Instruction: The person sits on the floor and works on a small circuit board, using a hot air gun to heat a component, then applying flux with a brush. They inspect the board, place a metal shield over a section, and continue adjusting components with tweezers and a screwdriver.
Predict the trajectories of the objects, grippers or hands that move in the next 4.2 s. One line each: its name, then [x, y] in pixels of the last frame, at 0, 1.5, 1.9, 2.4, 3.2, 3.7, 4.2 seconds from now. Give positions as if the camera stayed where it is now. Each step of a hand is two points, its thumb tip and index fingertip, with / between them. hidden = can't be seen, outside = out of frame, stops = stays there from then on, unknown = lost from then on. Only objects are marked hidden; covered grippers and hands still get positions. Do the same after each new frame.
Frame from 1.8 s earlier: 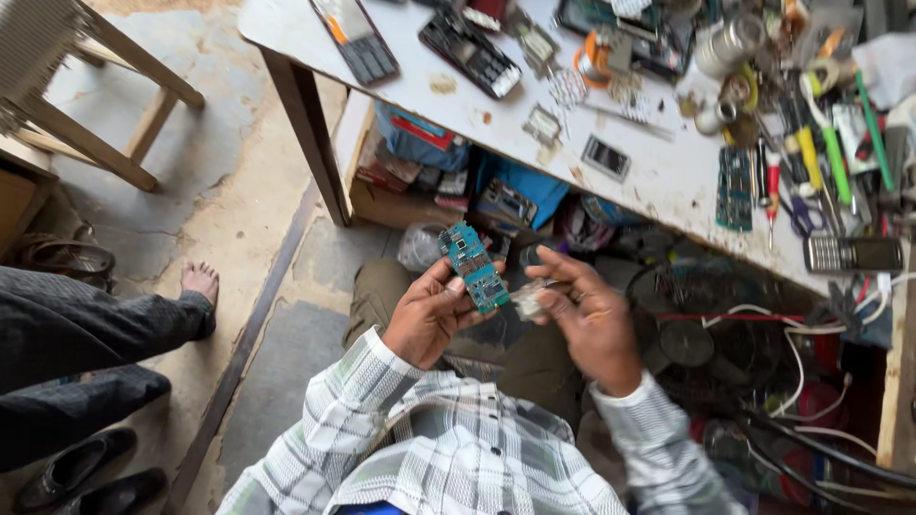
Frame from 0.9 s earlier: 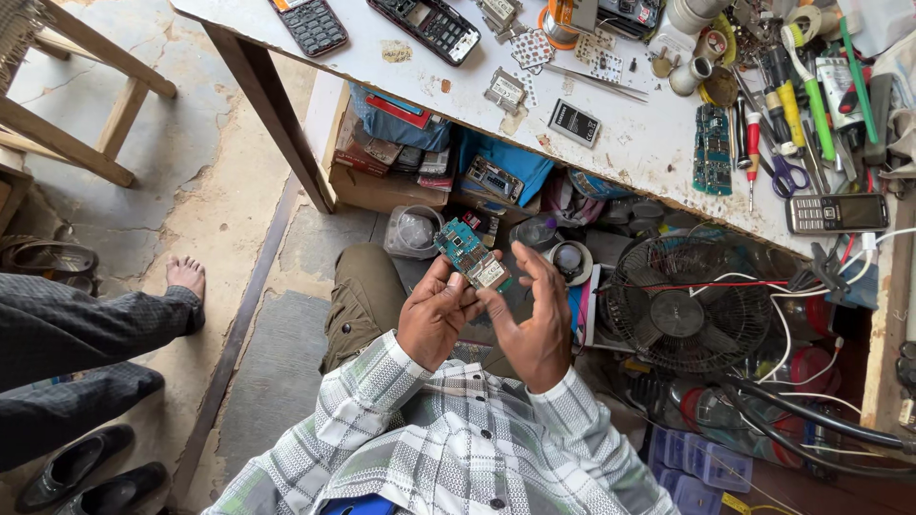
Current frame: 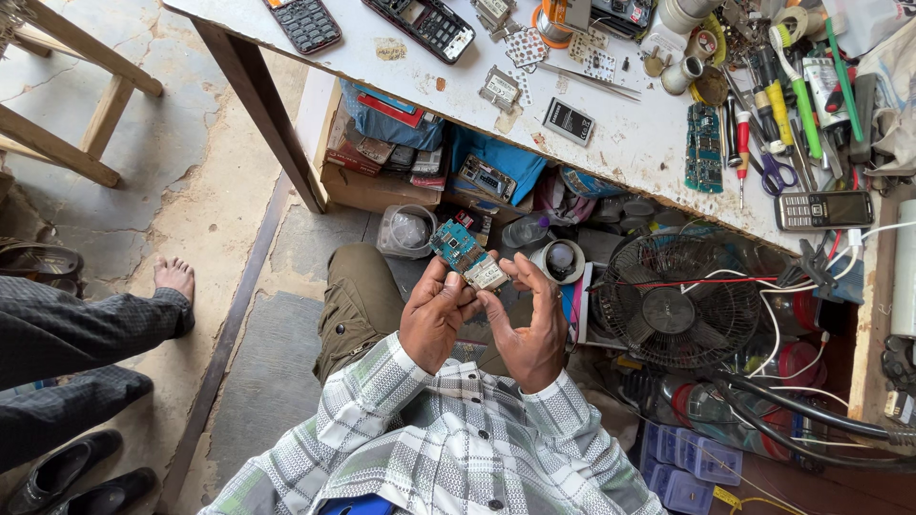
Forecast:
teal and yellow phone circuit board: [468, 256] [464, 259] [459, 258] [454, 258] [503, 266] [531, 249] [533, 233]
left hand: [453, 272]/[469, 245] [472, 281]/[468, 245] [463, 274]/[458, 243] [462, 275]/[455, 246] [501, 292]/[488, 240] [538, 272]/[536, 255] [540, 252]/[529, 250]
right hand: [484, 299]/[522, 256] [473, 302]/[520, 257] [465, 305]/[523, 255] [467, 301]/[488, 273] [543, 292]/[508, 294] [561, 278]/[524, 283] [574, 265]/[557, 255]

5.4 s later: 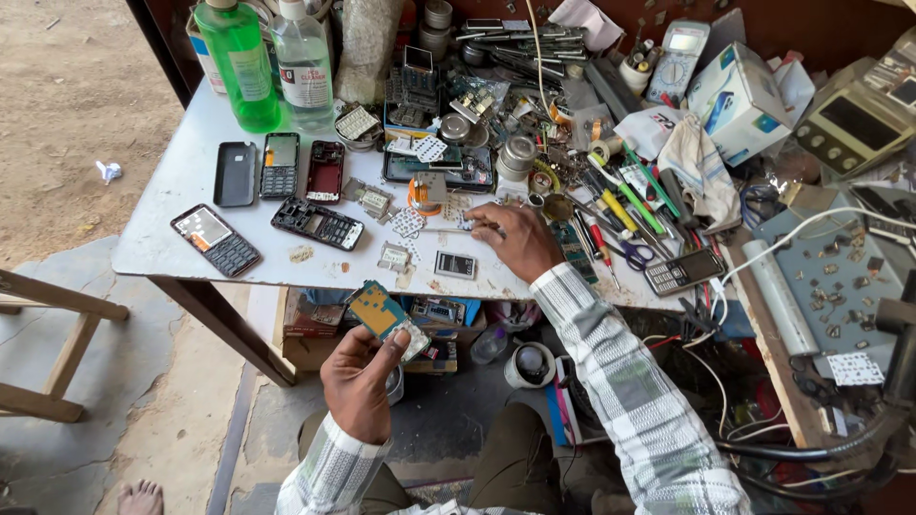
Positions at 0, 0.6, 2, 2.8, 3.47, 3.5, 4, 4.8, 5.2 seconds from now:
teal and yellow phone circuit board: [388, 320] [395, 291] [392, 278] [393, 277] [402, 282] [402, 283] [407, 281] [413, 273] [414, 272]
steel tweezers: [461, 230] [548, 200] [539, 189] [520, 188] [533, 206] [532, 211] [489, 261] [490, 253] [488, 251]
left hand: [400, 337]/[392, 333] [405, 304]/[398, 299] [403, 291]/[396, 284] [403, 290]/[397, 286] [411, 295]/[403, 298] [412, 295]/[404, 298] [420, 289]/[414, 291] [427, 284]/[419, 277] [427, 283]/[418, 275]
right hand: [474, 233]/[470, 216] [517, 190]/[523, 189] [519, 174]/[525, 178] [497, 178]/[503, 182] [514, 204]/[515, 199] [512, 210]/[513, 205] [468, 264]/[468, 261] [475, 256]/[475, 252] [472, 256]/[471, 252]

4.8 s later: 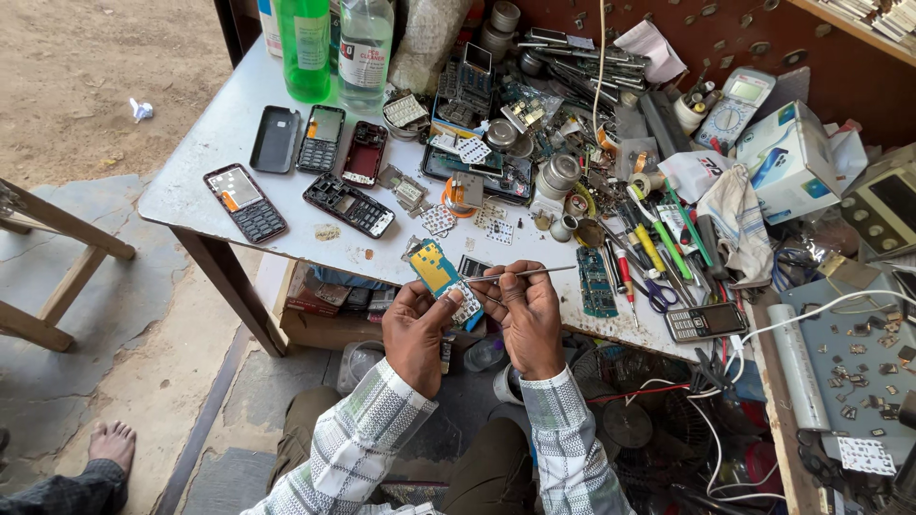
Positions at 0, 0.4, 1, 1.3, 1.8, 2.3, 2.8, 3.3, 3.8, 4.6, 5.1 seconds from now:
teal and yellow phone circuit board: [442, 280] [443, 279] [446, 277] [446, 276] [442, 275] [440, 270] [417, 266] [407, 258] stops
steel tweezers: [521, 273] [519, 270] [519, 270] [519, 270] [518, 271] [572, 282] [545, 290] stops
metal hot air nozzle: [563, 227] [563, 227] [563, 227] [563, 227] [563, 227] [563, 227] [563, 227] [558, 219] [567, 233] [572, 252] [572, 252]
small round flux tin: [590, 233] [590, 233] [590, 233] [590, 233] [590, 233] [590, 233] [590, 233] hidden hidden [589, 210] [589, 210]
left hand: [455, 295]/[447, 286] [455, 294]/[446, 283] [459, 288]/[450, 280] [458, 287]/[449, 279] [456, 286]/[449, 279] [452, 282]/[444, 277] [428, 279]/[419, 272] [415, 270]/[410, 263] [416, 266]/[410, 258] stops
right hand: [508, 275]/[507, 270] [505, 275]/[503, 270] [510, 273]/[510, 264] [509, 272]/[509, 264] [508, 271]/[509, 264] [572, 274]/[572, 260] [540, 252]/[513, 212] [561, 226]/[551, 195] [564, 217]/[571, 199] [609, 225]/[580, 197] [611, 220]/[582, 199]

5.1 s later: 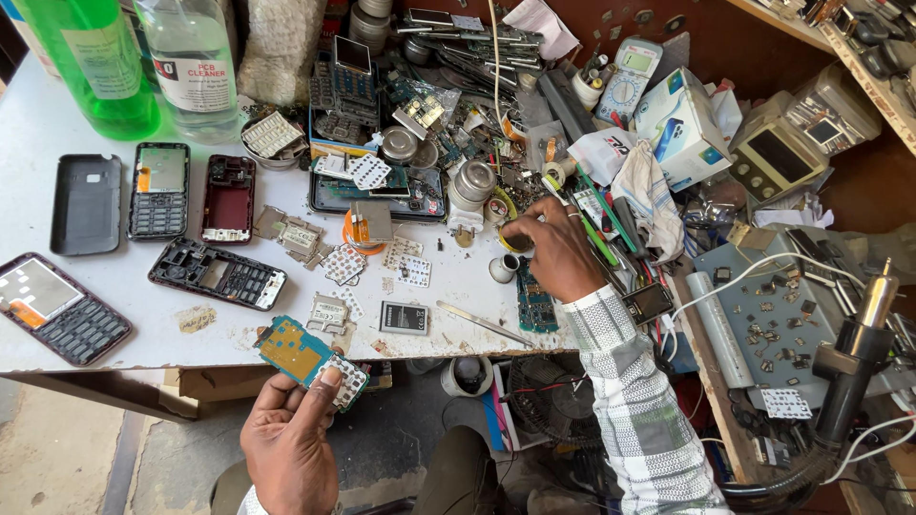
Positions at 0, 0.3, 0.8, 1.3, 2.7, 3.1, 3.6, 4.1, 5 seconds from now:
teal and yellow phone circuit board: [311, 362] [310, 362] [309, 365] [323, 373] [342, 393] [330, 420] [327, 430] [327, 428] [320, 425]
red screwdriver with white cap: [573, 309] [573, 309] [573, 309] [573, 309] [573, 309] [587, 299] [439, 413] [427, 419] [390, 428]
small round flux tin: [518, 239] [517, 237] [518, 238] [516, 240] [523, 262] stops
left hand: [328, 378]/[312, 365] [327, 377]/[313, 364] [325, 380]/[313, 369] [339, 389]/[328, 374] [358, 411]/[344, 402] [352, 433]/[341, 424] [349, 445]/[338, 433] [347, 441]/[335, 429] [341, 443]/[333, 429]
right hand: [546, 252]/[510, 233] [546, 258]/[507, 243] [544, 250]/[502, 235] [499, 251]/[501, 242] [593, 308]/[600, 289] [582, 317]/[590, 286] [413, 449]/[484, 366] [399, 445]/[469, 376] [355, 446]/[413, 396]

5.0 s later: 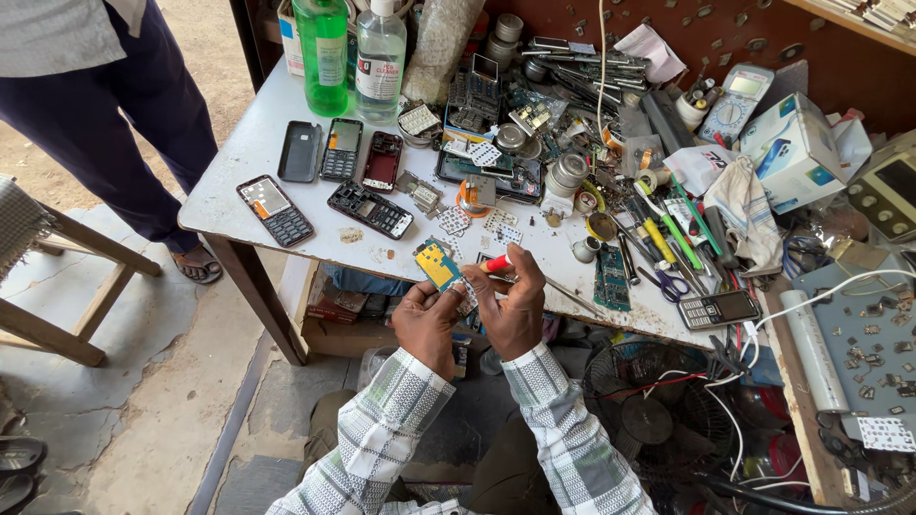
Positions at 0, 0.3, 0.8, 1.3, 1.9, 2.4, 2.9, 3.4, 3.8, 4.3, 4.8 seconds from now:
teal and yellow phone circuit board: [445, 273] [446, 276] [444, 277] [447, 277] [449, 275] [456, 271] [447, 271] [444, 277] [453, 270] [467, 297] [453, 307]
red screwdriver with white cap: [494, 265] [492, 259] [495, 261] [506, 258] [503, 255] [564, 235] [568, 239] [553, 246] [546, 274] [536, 262] [536, 263]
left hand: [457, 286]/[451, 281] [457, 286]/[450, 281] [456, 287]/[449, 281] [460, 287]/[453, 280] [460, 287]/[453, 282] [466, 281]/[456, 277] [456, 284]/[448, 278] [453, 289]/[443, 282] [463, 272]/[454, 258] [454, 340]/[429, 290] [461, 301]/[455, 277]
right hand: [470, 273]/[512, 240] [489, 261]/[515, 238] [484, 260]/[515, 249] [491, 256]/[528, 251] [492, 253]/[517, 246] [548, 229]/[576, 203] [560, 248]/[569, 241] [547, 251]/[560, 241] [518, 269]/[518, 269] [502, 259]/[510, 256] [501, 259]/[500, 256]

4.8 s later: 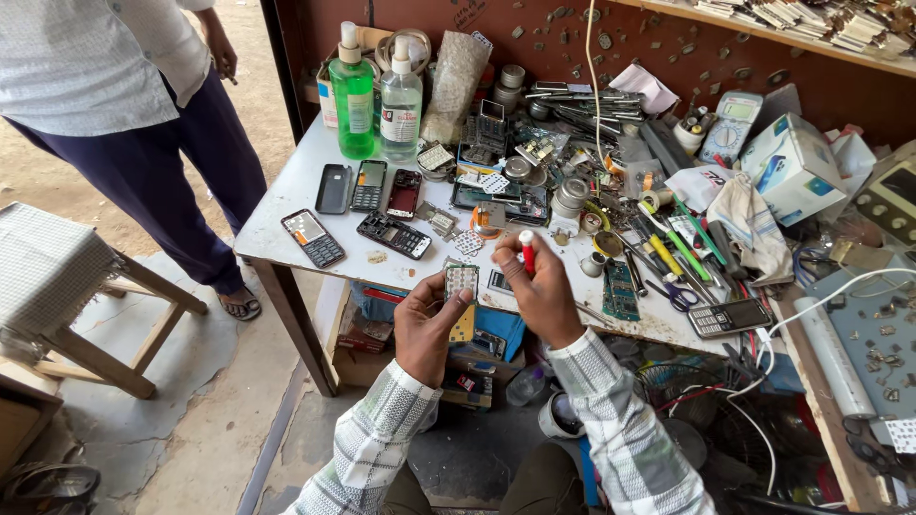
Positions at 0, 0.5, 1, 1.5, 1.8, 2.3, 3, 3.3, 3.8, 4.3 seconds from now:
teal and yellow phone circuit board: [461, 299] [483, 289] [488, 284] [487, 282] [487, 275] [495, 293] stops
red screwdriver with white cap: [528, 256] [536, 271] [538, 268] [534, 273] [535, 273] [546, 264] [538, 259] [557, 223] [544, 234] [542, 234]
left hand: [467, 293]/[462, 275] [487, 282]/[483, 274] [492, 276]/[489, 266] [488, 278]/[484, 268] [491, 278]/[486, 268] [501, 287]/[496, 274] [505, 279]/[499, 271] [501, 274]/[493, 267] stops
right hand: [498, 253]/[497, 252] [508, 264]/[502, 262] [509, 260]/[505, 257] [505, 260]/[503, 256] [504, 259]/[504, 256] [515, 269]/[514, 259] [519, 269]/[512, 263] [543, 242]/[542, 221] [531, 244]/[566, 205] [529, 245]/[560, 205]

